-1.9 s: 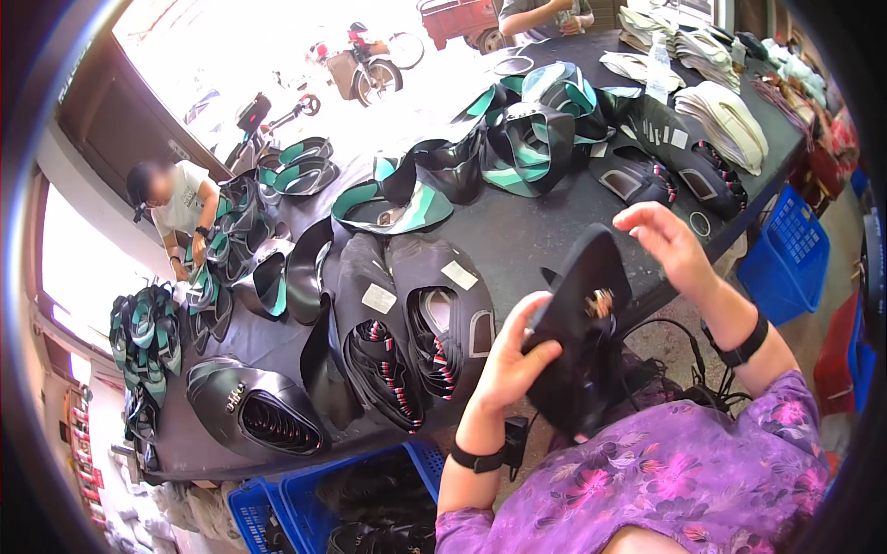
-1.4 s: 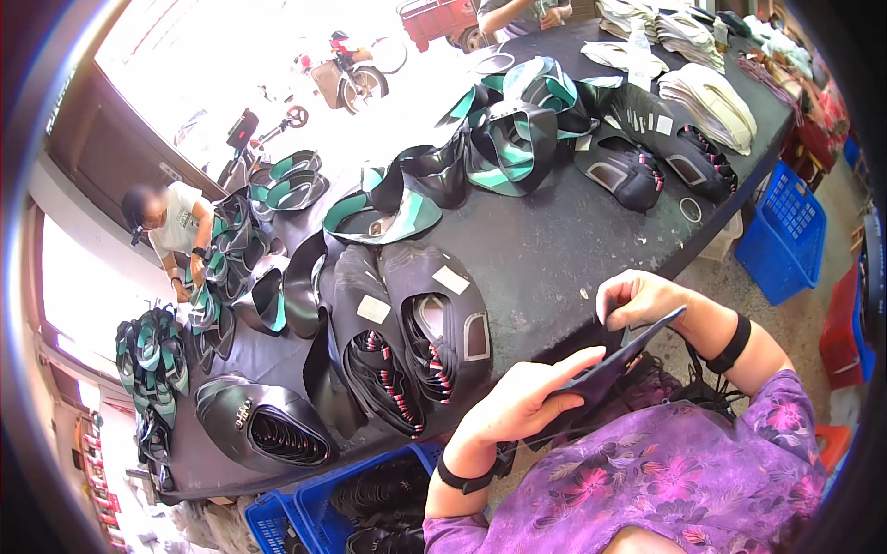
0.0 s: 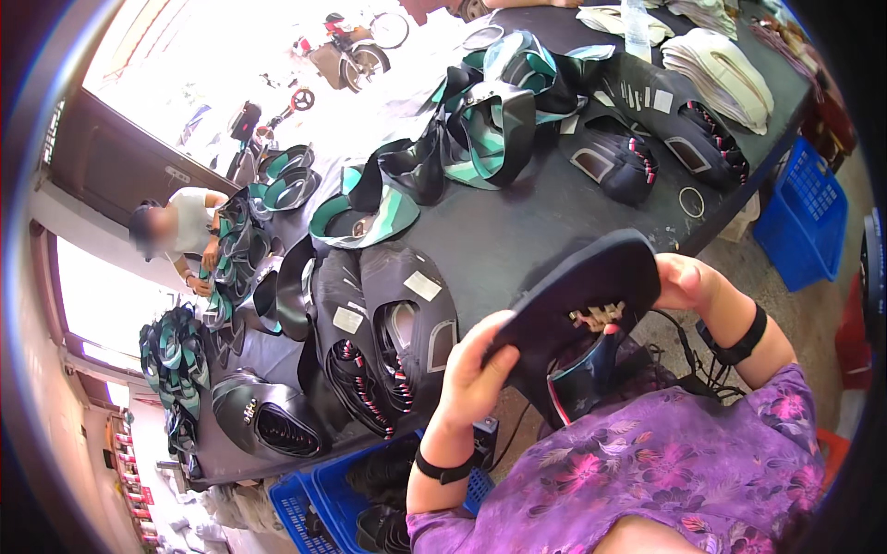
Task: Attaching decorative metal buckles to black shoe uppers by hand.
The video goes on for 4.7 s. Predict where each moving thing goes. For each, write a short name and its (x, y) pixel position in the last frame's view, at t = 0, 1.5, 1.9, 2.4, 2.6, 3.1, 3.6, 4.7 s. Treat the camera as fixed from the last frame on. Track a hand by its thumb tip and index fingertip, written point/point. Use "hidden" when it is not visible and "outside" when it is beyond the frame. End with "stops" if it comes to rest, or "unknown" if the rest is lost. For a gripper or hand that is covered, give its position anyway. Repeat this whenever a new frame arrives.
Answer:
black shoe upper with metal buckle: (582, 325) (536, 295) (539, 289) (547, 269) (553, 263) (551, 260) (546, 259) (548, 271)
left hand: (517, 352)/(516, 313) (481, 310)/(487, 284) (453, 310)/(464, 285) (543, 345)/(539, 295) (569, 357)/(554, 298) (588, 355)/(566, 301) (586, 352)/(584, 329) (554, 334)/(561, 308)
right hand: (679, 274)/(604, 276) (599, 273)/(565, 266) (605, 288)/(556, 281) (603, 339)/(569, 301) (596, 342)/(567, 299) (597, 332)/(571, 304) (604, 346)/(562, 300) (598, 316)/(581, 306)

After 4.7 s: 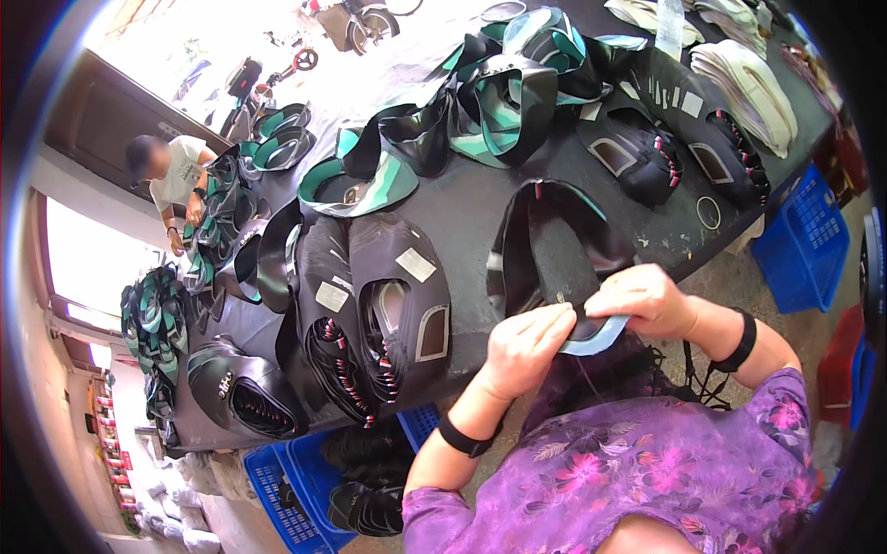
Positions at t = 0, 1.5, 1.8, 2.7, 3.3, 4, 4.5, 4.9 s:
black shoe upper with metal buckle: (560, 266) (519, 267) (501, 293) (457, 238) (521, 209) (573, 241) (555, 219) (553, 231)
left hand: (558, 334)/(570, 308) (574, 387)/(566, 375) (549, 385)/(530, 375) (550, 345)/(551, 315) (544, 305)/(539, 285) (579, 300)/(573, 289) (565, 280)/(558, 282) (568, 287)/(564, 286)
right hand: (607, 321)/(591, 308) (555, 197)/(542, 188) (549, 220)/(543, 175) (555, 295)/(550, 280) (599, 290)/(600, 273) (593, 291)/(590, 282) (579, 264)/(580, 262) (585, 284)/(585, 274)

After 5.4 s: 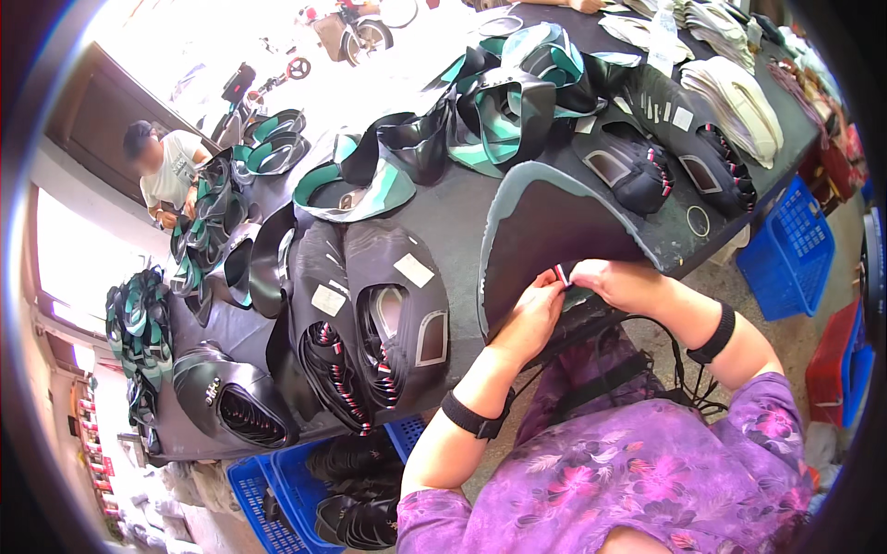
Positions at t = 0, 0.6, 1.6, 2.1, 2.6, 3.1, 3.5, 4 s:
black shoe upper with metal buckle: (557, 242) (585, 305) (332, 450) (228, 423) (225, 404) stops
black shoe upper with metal buckle: hidden hidden hidden hidden (493, 124) (511, 119) (536, 190) (518, 39)
left hand: (566, 299)/(565, 286) (564, 318)/(569, 297) (476, 458)/(460, 433) (316, 444)/(310, 442) (304, 399)/(279, 398) (408, 387)/(364, 371) (445, 388)/(407, 370) (436, 390)/(408, 371)
right hand: (581, 280)/(576, 279) (596, 315)/(576, 293) (507, 422)/(479, 396) (505, 328)/(481, 312) (537, 239)/(519, 218) (523, 195)/(520, 168) (604, 257)/(609, 234) (581, 39)/(572, 16)

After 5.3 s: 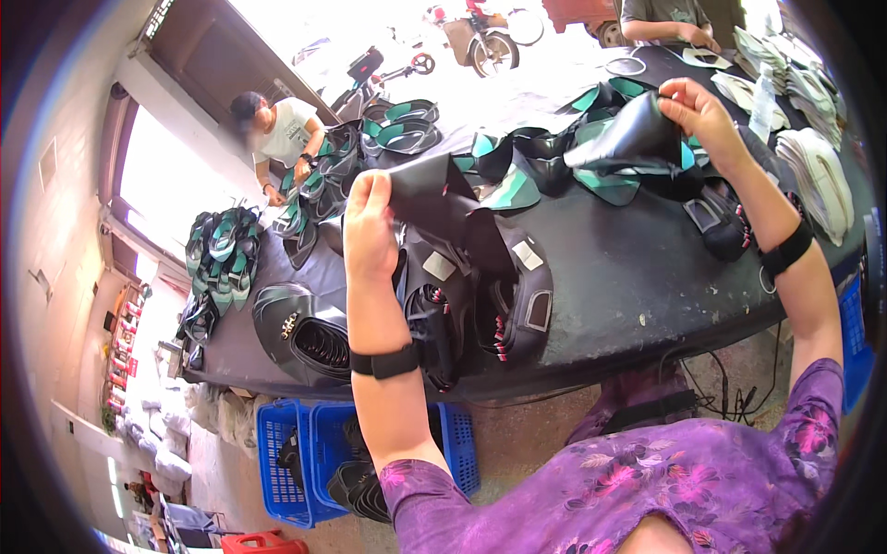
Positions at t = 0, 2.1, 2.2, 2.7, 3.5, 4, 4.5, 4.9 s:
black shoe upper with metal buckle: (631, 138) (762, 84) (743, 139) (606, 297) (607, 305) (657, 279) (658, 276) (651, 263)
black shoe lining with striped heel tab: (457, 229) (626, 288) (626, 288) (626, 288) (635, 326) (674, 296) (674, 299) (668, 281)
teal-lined black shoe upper: (610, 180) (621, 148) (616, 151) (626, 154) stops
left hand: (387, 172)/(394, 174) (626, 190)/(611, 158) (609, 176)/(598, 163) (544, 295)/(557, 275) (567, 317)/(572, 296) (608, 281)/(615, 260) (595, 281)/(606, 263) (588, 248)/(594, 243)
right hand: (664, 99)/(662, 91) (814, 83)/(809, 68) (800, 174)/(809, 151) (667, 421)/(664, 406) (615, 401)/(615, 389) (658, 353)/(662, 341) (681, 364)/(686, 356) (666, 376)/(677, 367)

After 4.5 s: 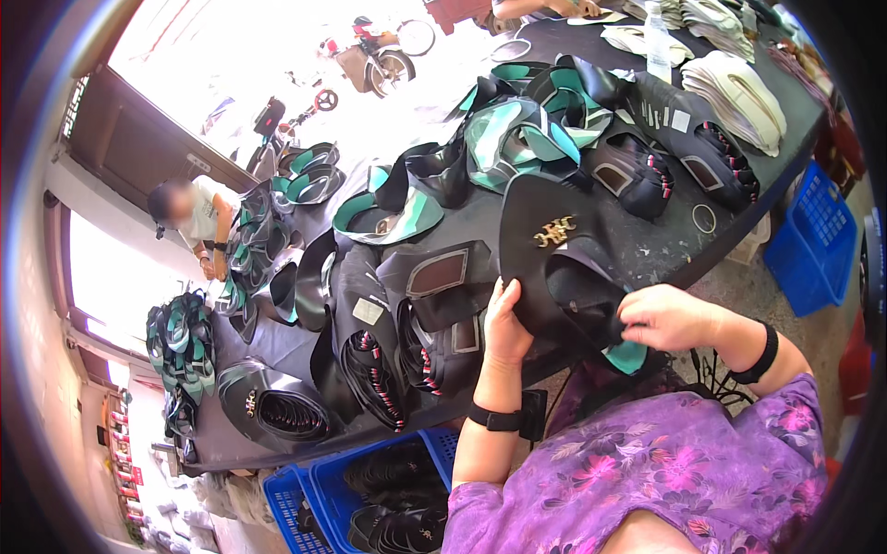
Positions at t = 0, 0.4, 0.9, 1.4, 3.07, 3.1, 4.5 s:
black shoe upper with metal buckle: (565, 266) (556, 255) (558, 260) (553, 257) (547, 256) (547, 255) (539, 273)
black shoe lining with striped heel tab: (585, 288) (575, 270) (575, 271) (573, 267) (566, 256) (567, 255) (552, 272)
left hand: (511, 285)/(518, 262) (496, 253)/(501, 247) (551, 296)/(552, 277) (567, 338)/(582, 320) (574, 332)/(563, 306) (574, 332)/(563, 307) (572, 366)/(557, 349)
right hand: (627, 340)/(630, 330) (615, 355)/(625, 342) (613, 359)/(609, 337) (608, 357)/(603, 329) (586, 342)/(579, 315) (587, 342)/(580, 316) (585, 330)/(592, 310)

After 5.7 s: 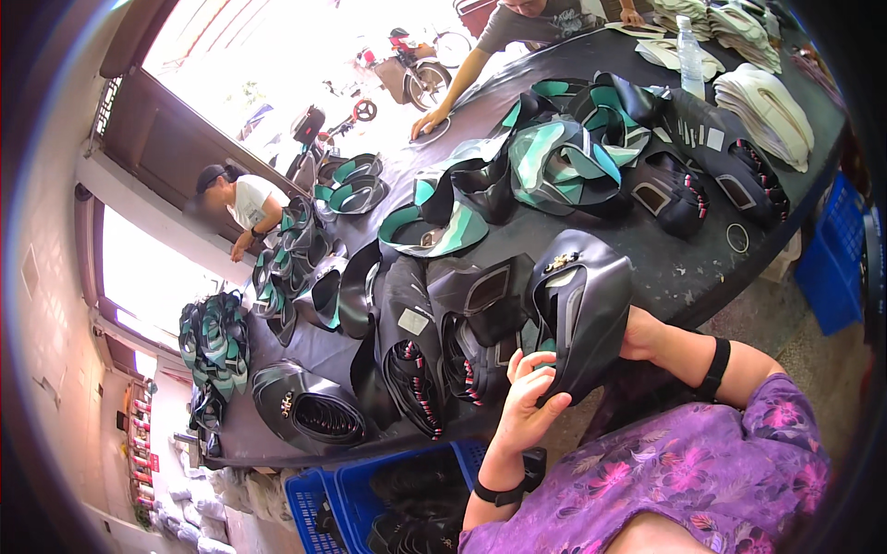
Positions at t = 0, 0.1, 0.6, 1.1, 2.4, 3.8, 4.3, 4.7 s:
black shoe upper with metal buckle: (579, 307) (580, 306) (586, 315) (594, 321) (621, 308) (626, 304) (625, 303) (611, 289)
black shoe lining with striped heel tab: (568, 307) (569, 306) (572, 304) (577, 310) (609, 301) stops
left hand: (575, 397)/(562, 391) (577, 398)/(565, 392) (558, 382)/(549, 390) (551, 392)/(545, 398) (615, 419)/(603, 416) (605, 415)/(598, 410) (599, 414)/(596, 407) (620, 410)/(623, 401)
right hand: (595, 309)/(579, 311) (586, 313)/(573, 316) (609, 317)/(589, 321) (629, 334)/(607, 332) (645, 302)/(639, 282) (671, 281)/(639, 296) (660, 281)/(648, 275) (647, 235)/(634, 237)

